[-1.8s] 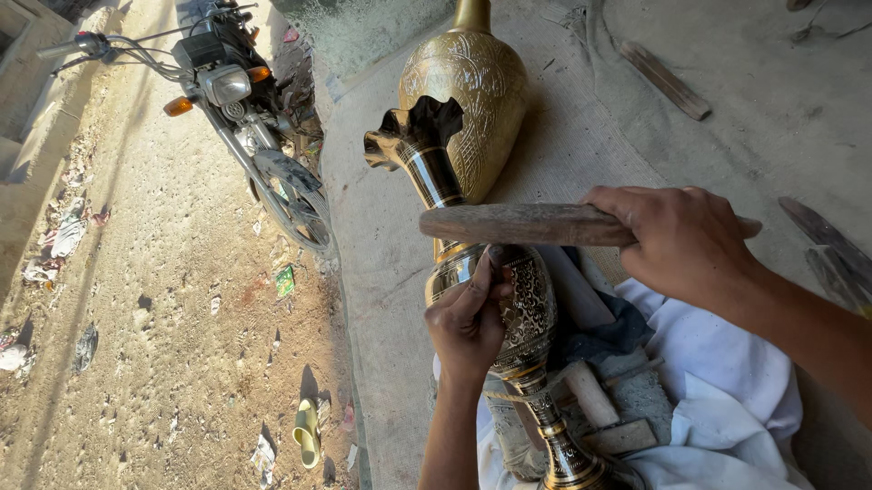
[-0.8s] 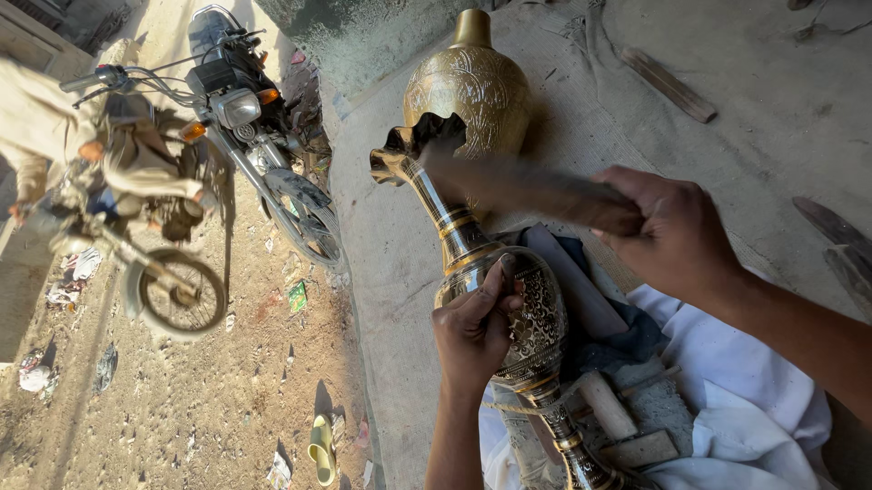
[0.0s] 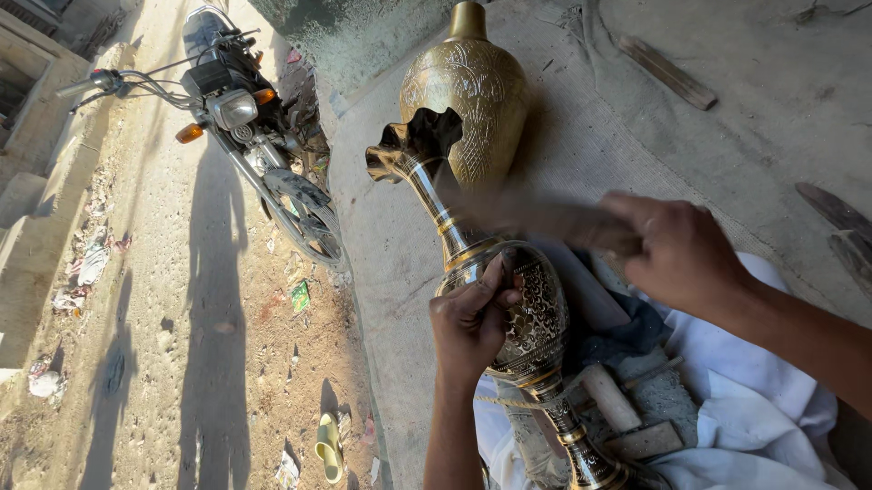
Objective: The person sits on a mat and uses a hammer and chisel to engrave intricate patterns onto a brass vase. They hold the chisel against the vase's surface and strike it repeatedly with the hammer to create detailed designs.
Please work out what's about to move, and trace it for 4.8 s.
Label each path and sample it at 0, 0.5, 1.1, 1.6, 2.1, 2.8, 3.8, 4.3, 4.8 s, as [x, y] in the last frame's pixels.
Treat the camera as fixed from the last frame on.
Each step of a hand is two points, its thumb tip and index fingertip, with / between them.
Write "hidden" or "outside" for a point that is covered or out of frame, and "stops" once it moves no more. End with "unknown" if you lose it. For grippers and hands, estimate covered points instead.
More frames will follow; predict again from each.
wooden mallet stick: [572, 223] [584, 174] [612, 235] [509, 184] [509, 167] [527, 161] [516, 195] [548, 210] [536, 220]
small metal chisel: [507, 269] [502, 269] [480, 276] [478, 278] [480, 280] [484, 278] [475, 282] stops
left hand: [504, 289]/[503, 252] [498, 295]/[498, 258] [490, 297]/[474, 265] [486, 297]/[473, 271] [489, 299]/[476, 272] [491, 300]/[477, 269] [484, 295]/[466, 272] stops
right hand: [615, 254]/[599, 224] [628, 243]/[610, 209] [636, 242]/[602, 206] [545, 211]/[532, 185] [563, 209]/[548, 181] [578, 214]/[562, 184] [555, 216]/[529, 201] [555, 205]/[547, 193] [583, 221]/[560, 198]

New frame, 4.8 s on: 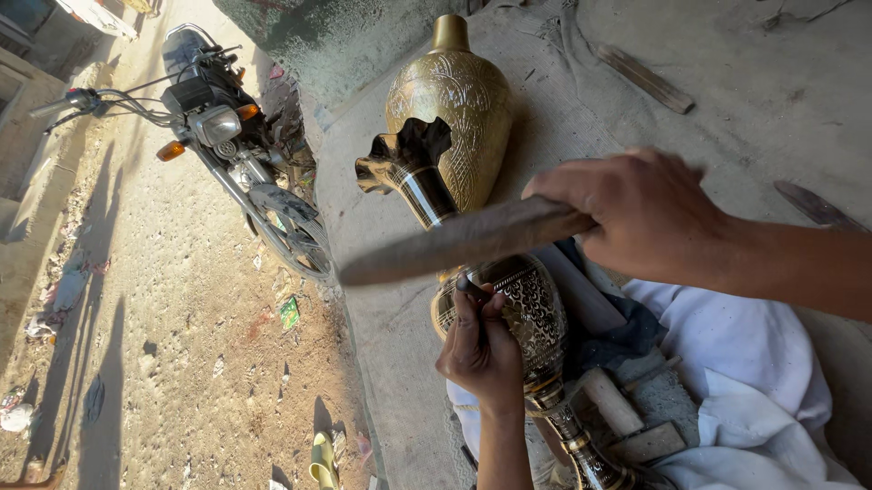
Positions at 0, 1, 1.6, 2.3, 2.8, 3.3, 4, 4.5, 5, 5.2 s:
wooden mallet stick: [529, 226] [585, 222] [559, 226] [552, 221] [545, 228] [545, 230] [487, 190] [550, 249] [617, 263] [623, 264]
small metal chisel: [471, 289] [479, 291] [483, 303] [486, 294] [486, 292] [488, 297] [479, 291] [466, 315] [440, 318] [403, 315]
left hand: [479, 304]/[462, 280] [487, 304]/[468, 282] [486, 304]/[468, 283] [489, 302]/[473, 281] [491, 303]/[473, 279] [494, 308]/[474, 280] [486, 309]/[467, 280] [471, 314]/[466, 292] [451, 325]/[421, 302] [431, 323]/[390, 300]
right hand: [575, 225]/[551, 203] [620, 234]/[583, 197] [587, 224]/[551, 195] [571, 212]/[542, 199] [567, 220]/[543, 208] [562, 224]/[539, 204] [566, 219]/[546, 200] [570, 252]/[541, 222] [645, 293]/[628, 237] [635, 303]/[650, 261]

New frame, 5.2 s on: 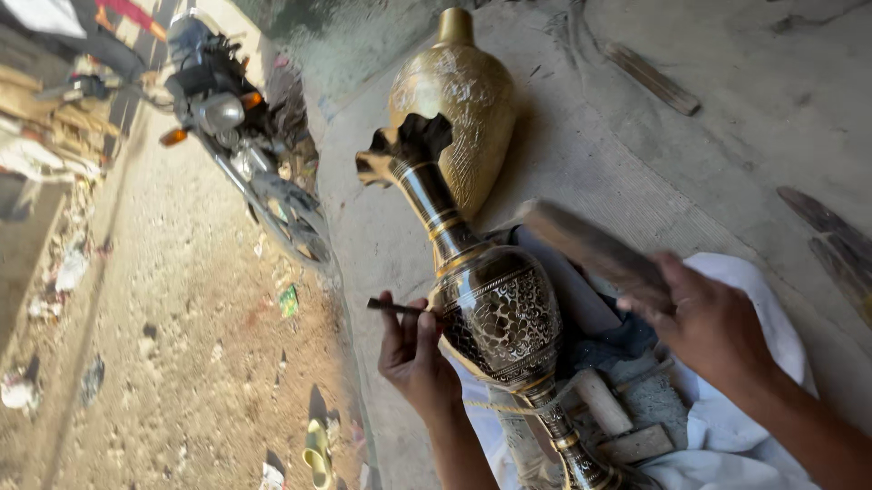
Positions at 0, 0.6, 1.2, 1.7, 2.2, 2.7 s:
wooden mallet stick: [620, 265] [594, 221] [517, 204] [500, 190] [499, 136] [503, 141]
small metal chisel: [399, 309] [478, 279] [484, 280] [488, 281] [492, 278] [495, 276]
left hand: [426, 317]/[386, 294] [490, 295]/[466, 266] [494, 297]/[471, 272] [503, 297]/[478, 268] [505, 295]/[484, 267] [508, 295]/[486, 268]
right hand: [630, 305]/[647, 263] [629, 221]/[584, 197] [558, 195]/[532, 185] [569, 195]/[549, 174] [576, 185]/[562, 170] [582, 194]/[543, 167]

